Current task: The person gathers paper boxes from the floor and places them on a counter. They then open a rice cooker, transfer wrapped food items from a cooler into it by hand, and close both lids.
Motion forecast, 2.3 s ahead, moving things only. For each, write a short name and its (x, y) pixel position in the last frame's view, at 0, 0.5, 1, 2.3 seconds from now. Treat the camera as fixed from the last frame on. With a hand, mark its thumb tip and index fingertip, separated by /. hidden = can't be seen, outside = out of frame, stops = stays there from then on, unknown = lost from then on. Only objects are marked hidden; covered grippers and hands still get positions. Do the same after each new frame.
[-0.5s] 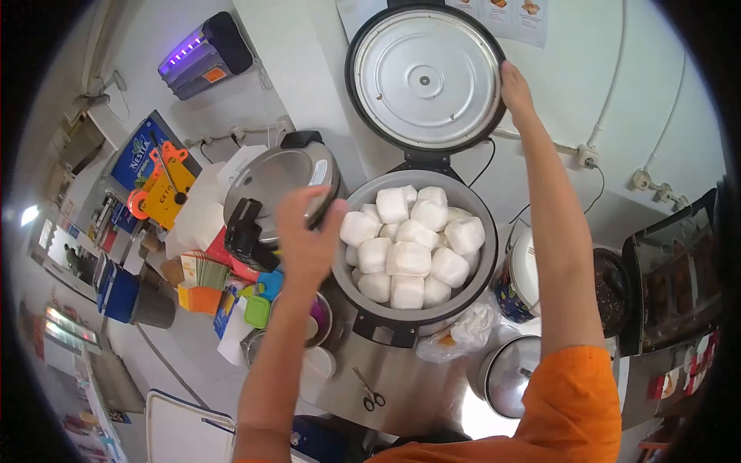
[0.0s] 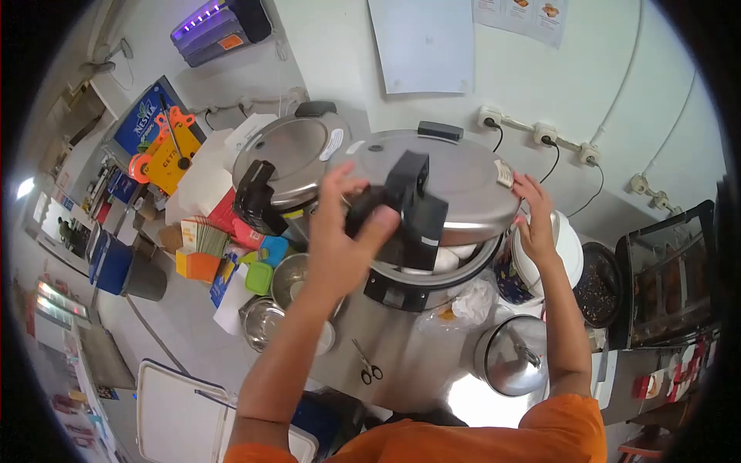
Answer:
large rice cooker lid: (426, 185) (415, 213) (413, 206) (413, 206)
blue cooler lid with white underside: (183, 421) (183, 421) (171, 436) outside
left hand: (388, 212)/(350, 167) (417, 268)/(396, 249) (136, 420)/(123, 423) outside
right hand: (514, 216)/(516, 185) (478, 247)/(475, 216) (328, 440)/(307, 417) (219, 412)/(218, 393)

